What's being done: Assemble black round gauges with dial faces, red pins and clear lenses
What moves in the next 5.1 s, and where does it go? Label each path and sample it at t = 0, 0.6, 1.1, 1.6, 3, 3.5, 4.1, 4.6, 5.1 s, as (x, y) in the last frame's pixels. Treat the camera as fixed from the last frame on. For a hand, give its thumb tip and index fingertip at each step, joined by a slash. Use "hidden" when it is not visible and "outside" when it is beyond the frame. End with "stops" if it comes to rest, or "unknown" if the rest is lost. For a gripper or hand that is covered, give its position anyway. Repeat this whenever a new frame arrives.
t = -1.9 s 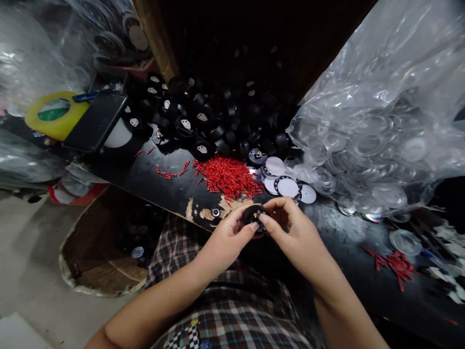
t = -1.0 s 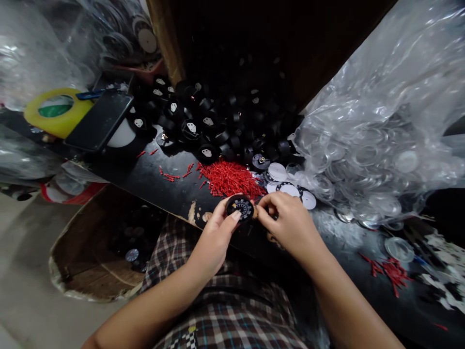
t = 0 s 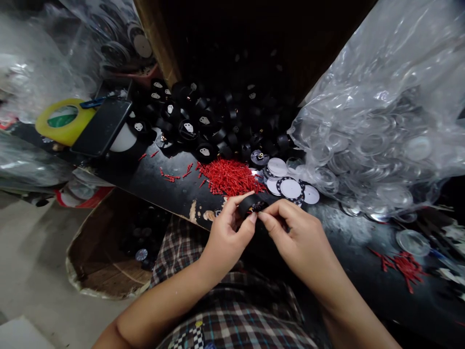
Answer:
black round gauge housing: (251, 207) (257, 204) (262, 206) (264, 210) (226, 228) (231, 225) hidden hidden hidden
black round gauge housing: (206, 152) (206, 152) (206, 152) (206, 152) (206, 152) (206, 152) (206, 152) (197, 159) (251, 197)
round dial face: hidden hidden hidden hidden hidden hidden (287, 187) (291, 183) (271, 192)
clear round lens: hidden hidden hidden (328, 178) (227, 224) (231, 230) hidden hidden hidden
left hand: (256, 214)/(256, 198) (255, 211)/(257, 192) (259, 207)/(261, 192) (260, 209)/(264, 194) (226, 234)/(229, 215) (235, 236)/(237, 206) (172, 194)/(174, 178) (203, 156)/(197, 155) (241, 190)/(249, 183)
right hand: (262, 213)/(264, 225) (262, 211)/(258, 214) (318, 181)/(315, 176) (328, 184)/(323, 168) (238, 207)/(236, 222) (235, 228)/(230, 219) (219, 231)/(209, 226) (291, 190)/(297, 179) (271, 202)/(266, 188)

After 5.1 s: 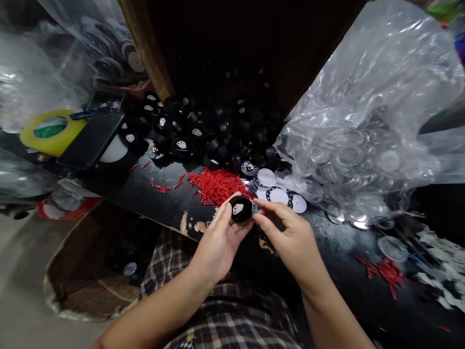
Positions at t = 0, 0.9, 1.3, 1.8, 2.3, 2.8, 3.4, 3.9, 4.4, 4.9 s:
black round gauge housing: (240, 208) (251, 221) (248, 225) (221, 221) (221, 215) (236, 215) (234, 221) (235, 218) (247, 213) (246, 216)
round dial face: (256, 207) (253, 228) (250, 229) (219, 224) (217, 217) (235, 218) hidden hidden hidden (254, 216)
left hand: (230, 203)/(238, 195) (247, 224)/(249, 206) (253, 234)/(254, 215) (222, 222)/(223, 211) (221, 216)/(228, 210) (240, 221)/(240, 205) (238, 230)/(240, 211) (242, 228)/(243, 206) (244, 221)/(244, 204) (243, 217)/(247, 203)
right hand: (258, 213)/(254, 200) (257, 217)/(266, 222) (256, 224)/(264, 224) (246, 209)/(246, 213) (244, 221)/(246, 221) (245, 221)/(243, 228) (245, 230)/(247, 242) (247, 226)/(245, 225) (261, 213)/(258, 218) (300, 179)/(312, 163)

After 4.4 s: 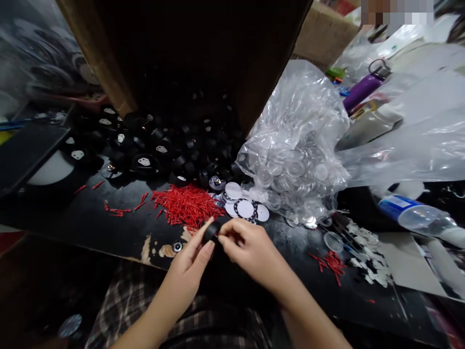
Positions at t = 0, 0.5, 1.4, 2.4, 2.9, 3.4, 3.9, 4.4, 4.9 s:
black round gauge housing: (215, 231) (214, 233) (210, 242) hidden hidden hidden hidden hidden hidden
black round gauge housing: (143, 163) (143, 163) (143, 163) (154, 180) (160, 188) (203, 239) (200, 241) (205, 226) (212, 232)
round dial face: hidden (218, 234) (211, 244) hidden hidden hidden hidden hidden hidden
round dial face: hidden hidden hidden (240, 213) (240, 213) (240, 213) (245, 211) (218, 226) (213, 239)
clear round lens: hidden (268, 186) (211, 242) hidden hidden hidden hidden hidden hidden
left hand: (211, 240)/(213, 221) (210, 235)/(215, 220) (218, 245)/(218, 223) (185, 190)/(174, 172) (156, 191)/(149, 177) (199, 250)/(202, 221) (188, 232)/(205, 226) (190, 220)/(207, 215) (210, 235)/(213, 216)
right hand: (228, 229)/(225, 235) (262, 192)/(270, 177) (219, 234)/(211, 227) (197, 250)/(197, 263) (201, 244)/(202, 256) (208, 241)/(205, 237) (247, 211)/(251, 206) (224, 236)/(221, 216) (220, 227)/(224, 230)

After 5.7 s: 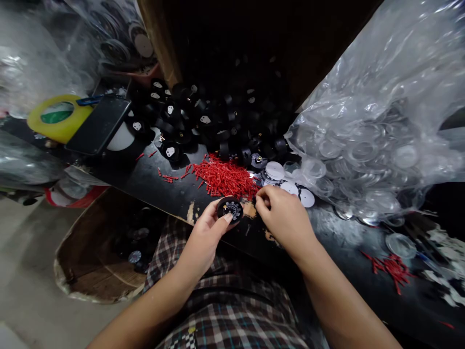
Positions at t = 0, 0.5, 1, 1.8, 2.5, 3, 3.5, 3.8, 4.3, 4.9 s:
black round gauge housing: (230, 210) (238, 203) (244, 202) (245, 209) (252, 205) (256, 206) (259, 210) (262, 220) hidden hidden
round dial face: (232, 211) (239, 203) (246, 203) (250, 209) (259, 204) (260, 206) (260, 211) hidden hidden hidden
red pointer pin: hidden (253, 199) (246, 206) (246, 212) (254, 206) (256, 208) hidden hidden hidden hidden
clear round lens: hidden hidden hidden hidden hidden (333, 172) (261, 211) (263, 222) hidden hidden
left hand: (231, 212)/(232, 201) (235, 204)/(239, 195) (245, 205)/(245, 189) (247, 215)/(251, 197) (249, 208)/(250, 190) (252, 202)/(260, 196) (262, 212)/(262, 194) (270, 226)/(272, 199) (149, 208)/(151, 194) (181, 157)/(171, 149)
right hand: (262, 198)/(260, 201) (251, 206)/(253, 208) (254, 210)/(252, 217) (253, 216)/(258, 227) (300, 181)/(300, 176) (318, 175)/(314, 165) (271, 196)/(260, 196) (276, 192)/(267, 212) (237, 212)/(232, 220) (287, 195)/(287, 190)

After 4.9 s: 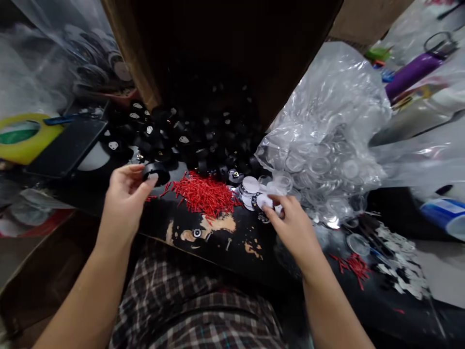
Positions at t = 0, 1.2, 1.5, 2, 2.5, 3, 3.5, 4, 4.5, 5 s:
black round gauge housing: (155, 174) (228, 221) (228, 231) (206, 229) (208, 222) (220, 220) (219, 226) (222, 222) (231, 222) (241, 238)
round dial face: (264, 202) (233, 225) (233, 233) (208, 229) (211, 222) (224, 219) (228, 221) (231, 222) (234, 224) (243, 238)
red pointer pin: hidden hidden hidden hidden hidden (222, 225) (223, 222) (225, 220) (234, 224) (243, 238)
left hand: (158, 179)/(148, 171) (226, 225)/(231, 209) (232, 236)/(236, 218) (207, 230)/(210, 219) (206, 222)/(213, 214) (223, 226)/(224, 211) (222, 234)/(223, 219) (223, 229)/(225, 210) (229, 226)/(231, 209) (237, 235)/(243, 223)
right hand: (261, 208)/(261, 203) (234, 217)/(239, 218) (234, 229)/(240, 225) (232, 209)/(235, 212) (228, 225)/(229, 227) (228, 228)/(228, 234) (229, 233)/(230, 244) (228, 227)/(226, 228) (269, 195)/(266, 193) (290, 191)/(286, 183)

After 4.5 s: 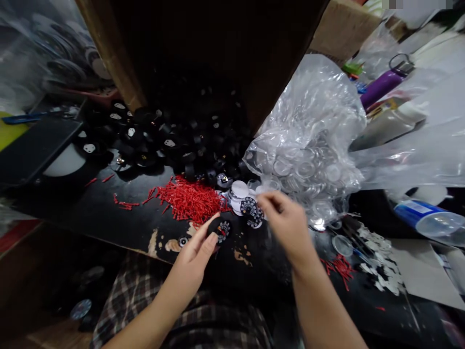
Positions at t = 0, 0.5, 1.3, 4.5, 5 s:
black round gauge housing: (219, 230) (229, 246) (218, 253) hidden hidden
round dial face: (223, 231) (231, 247) hidden hidden hidden
red pointer pin: (222, 232) (231, 247) hidden hidden hidden
clear round lens: hidden (280, 200) (220, 254) hidden hidden
left hand: (217, 234)/(220, 215) (225, 243)/(232, 230) (226, 262)/(228, 236) (139, 107)/(137, 98) (153, 128)/(146, 125)
right hand: (257, 200)/(255, 198) (278, 195)/(274, 187) (224, 231)/(223, 249) unknown

